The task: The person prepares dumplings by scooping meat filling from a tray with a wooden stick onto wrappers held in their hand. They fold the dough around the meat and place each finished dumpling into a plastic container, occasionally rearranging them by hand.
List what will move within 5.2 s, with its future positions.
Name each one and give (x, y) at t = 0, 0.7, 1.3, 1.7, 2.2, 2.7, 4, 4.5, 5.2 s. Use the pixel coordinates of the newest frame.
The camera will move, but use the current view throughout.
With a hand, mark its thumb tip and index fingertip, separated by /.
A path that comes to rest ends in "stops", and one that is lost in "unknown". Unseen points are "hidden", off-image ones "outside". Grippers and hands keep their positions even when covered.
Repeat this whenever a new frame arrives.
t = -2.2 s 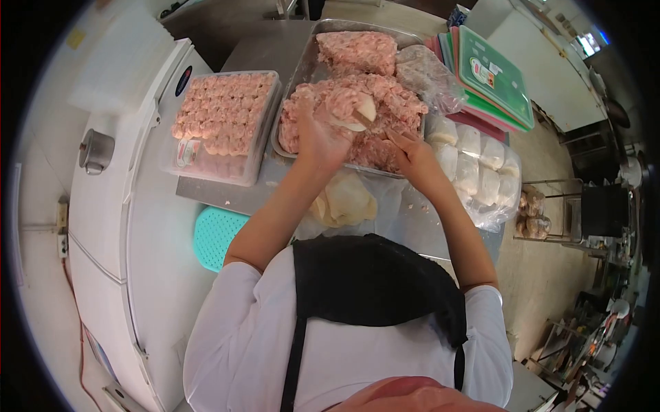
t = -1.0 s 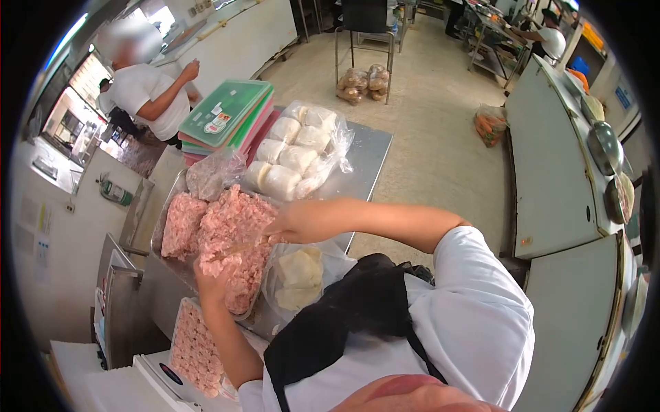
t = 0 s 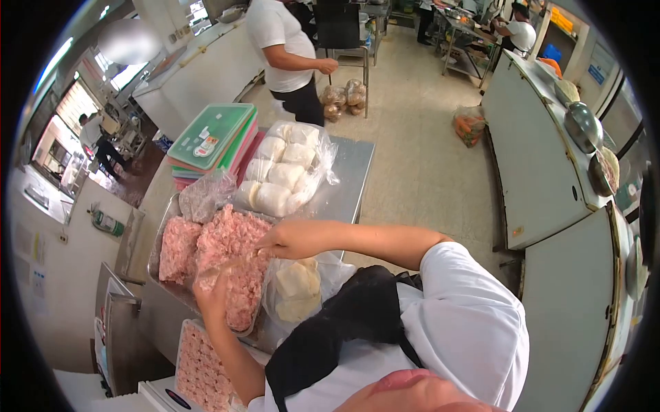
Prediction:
flat wooden stick: (237, 262) (233, 274) (235, 281) (232, 267) (231, 284) (235, 295) (259, 261) (265, 257) (254, 222)
dumpling wrapper with meat filling: (210, 280) (218, 280) (218, 288) (214, 281) (216, 295) (223, 308) (248, 281) (256, 279) (235, 286)
left hand: (222, 274)/(207, 267) (241, 280)/(224, 263) (232, 284)/(222, 280) (228, 279)/(223, 267) (232, 290)/(220, 281) (237, 302)/(226, 297) (262, 274)/(248, 269) (267, 270)/(253, 266) (247, 274)/(224, 272)
right hand: (268, 254)/(262, 251) (270, 265)/(264, 260) (270, 267)/(264, 261) (263, 260)/(251, 255) (265, 269)/(258, 264) (267, 281)/(258, 274) (286, 237)/(275, 237) (286, 227)/(275, 232) (267, 208)/(264, 209)

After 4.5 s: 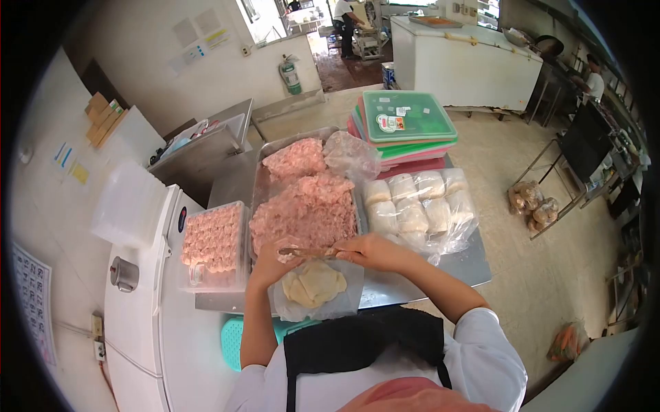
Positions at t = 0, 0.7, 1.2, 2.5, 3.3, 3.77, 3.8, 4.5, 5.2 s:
flat wooden stick: (307, 252) (338, 223) (281, 233) (337, 230) (342, 193) (336, 240) (334, 241) (313, 237) (301, 204)
dumpling wrapper with meat filling: (288, 253) (268, 242) (265, 235) (199, 266) hidden hidden hidden hidden hidden
dumpling wrapper with meat filling: hidden hidden hidden hidden hidden hidden hidden (287, 272) (279, 212)
left hand: (300, 259)/(298, 245) (282, 247)/(275, 226) (275, 244)/(271, 228) (209, 273)/(193, 255) (262, 272)/(259, 255) (307, 281)/(306, 272) (305, 279)/(304, 271) (285, 269)/(290, 265) (259, 208)/(270, 200)
right hand: (343, 257)/(338, 248) (355, 227)/(356, 224) (314, 238)/(309, 226) (345, 237)/(347, 234) (346, 198)/(356, 197) (343, 236)/(355, 236) (343, 239)/(355, 239) (317, 235)/(327, 233) (307, 208)/(310, 214)

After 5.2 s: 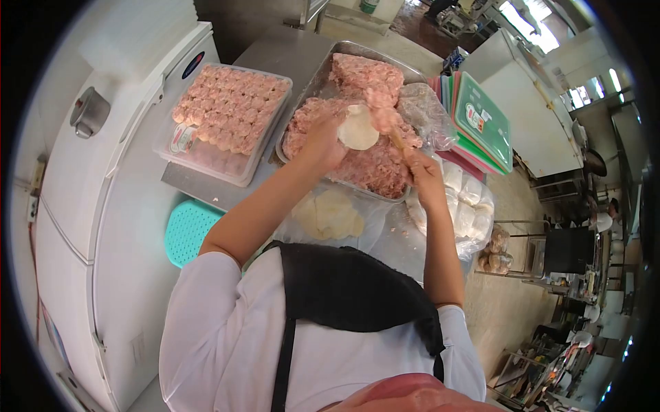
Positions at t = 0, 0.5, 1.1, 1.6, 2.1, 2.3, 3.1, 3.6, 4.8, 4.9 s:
flat wooden stick: (397, 140) (385, 144) (426, 175) (410, 171) (425, 162) (402, 177) (407, 187) (397, 187) (410, 175) (405, 180)
dumpling wrapper with meat filling: (357, 128) (352, 121) (383, 153) (365, 154) (370, 155) (377, 163) (381, 175) (364, 174) (378, 167) (374, 167)
left hand: (339, 108)/(352, 107) (323, 96)/(352, 105) (388, 169)/(396, 113) (374, 169)/(378, 152) (376, 168)/(376, 152) (384, 179)/(383, 161) (389, 194)/(392, 176) (370, 190)/(374, 172) (387, 183)/(384, 164) (385, 181)/(382, 160)
right hand: (405, 151)/(395, 155) (404, 174)/(401, 159) (439, 195)/(431, 180) (426, 196)/(424, 178) (438, 189)/(433, 177) (425, 203)/(416, 188) (434, 210)/(427, 198) (425, 209)/(416, 197) (432, 200)/(432, 186) (431, 201)/(431, 187)

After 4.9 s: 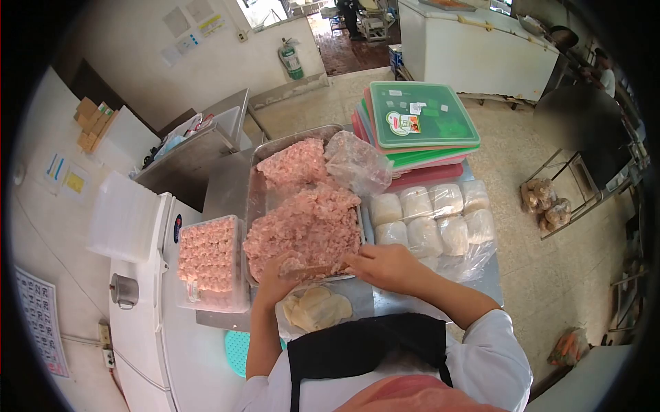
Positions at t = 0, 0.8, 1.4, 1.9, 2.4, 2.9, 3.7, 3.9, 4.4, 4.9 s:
flat wooden stick: (315, 271) (314, 274) (310, 279) (304, 269) (285, 307) (247, 319) (271, 313) (279, 290) (323, 283) (396, 232)
dumpling wrapper with meat filling: (294, 269) (291, 277) (288, 282) (282, 273) (274, 296) (205, 309) (191, 275) hidden hidden hidden
left hand: (310, 275)/(301, 258) (311, 283)/(299, 270) (307, 290)/(296, 273) (300, 283)/(291, 262) (290, 313)/(283, 288) (217, 325)/(209, 301) (201, 284)/(186, 267) (201, 287)/(189, 270) (294, 325)/(295, 307) (310, 305)/(311, 295)
right hand: (357, 271)/(351, 257) (356, 275)/(349, 264) (350, 279)/(344, 268) (349, 276)/(344, 263) (326, 314)/(320, 299) (266, 335)/(267, 323) (282, 340)/(291, 331) (293, 318)/(304, 313) (342, 291)/(355, 290) (416, 254)/(417, 270)

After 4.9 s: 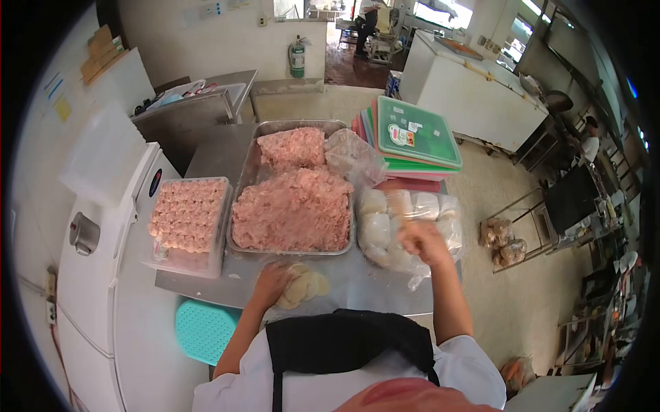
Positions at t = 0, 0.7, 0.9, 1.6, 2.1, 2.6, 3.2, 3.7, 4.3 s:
flat wooden stick: (398, 209) (334, 207) (305, 236) (336, 207) (319, 208) (319, 218) (323, 223) (303, 206) (305, 199)
dumpling wrapper with meat filling: hidden (293, 261) (291, 259) (273, 254) (267, 261) (264, 265) (272, 226) (267, 203) (264, 202)
left hand: (292, 277)/(293, 268) (287, 264)/(291, 252) (287, 259)/(290, 249) (269, 251)/(278, 247) (265, 259)/(272, 254) (266, 264)/(272, 261) (261, 219)/(267, 211) (240, 187)/(263, 180) (258, 198)/(266, 178)
right hand: (414, 229)/(409, 245) (338, 223)/(340, 223) (332, 238)/(335, 238) (341, 210)/(350, 210) (324, 208)/(331, 206) (323, 220)/(334, 219) (328, 224)/(334, 238) (333, 224)/(328, 214) (327, 215)/(325, 208)

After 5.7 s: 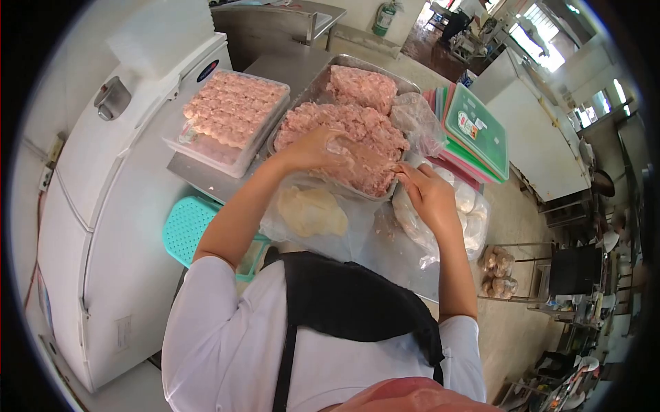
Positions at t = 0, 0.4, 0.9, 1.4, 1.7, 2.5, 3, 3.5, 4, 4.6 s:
flat wooden stick: (369, 159) (327, 140) (294, 137) (295, 131) (337, 136) (396, 173) (400, 187) (376, 168) (343, 179) (371, 141)
dumpling wrapper with meat filling: (338, 147) (303, 128) (181, 126) (195, 126) hidden hidden hidden hidden hidden hidden
round dumpling wrapper: hidden hidden hidden hidden hidden hidden hidden (327, 197) (317, 190) (323, 157)
left hand: (344, 164)/(347, 137) (312, 146)/(314, 123) (185, 134)/(181, 111) (195, 130)/(192, 109) (194, 131)/(195, 108) (317, 219)/(324, 207) (338, 229)/(343, 218) (327, 191)/(329, 190) (314, 186)/(317, 187) (312, 153)/(320, 144)
right hand: (404, 178)/(404, 166) (367, 171)/(364, 157) (299, 154)/(302, 146) (306, 164)/(310, 154) (350, 162)/(355, 160) (418, 178)/(425, 182) (421, 186)/(430, 189) (387, 175)/(394, 181) (355, 181)/(362, 187) (377, 148)/(371, 159)

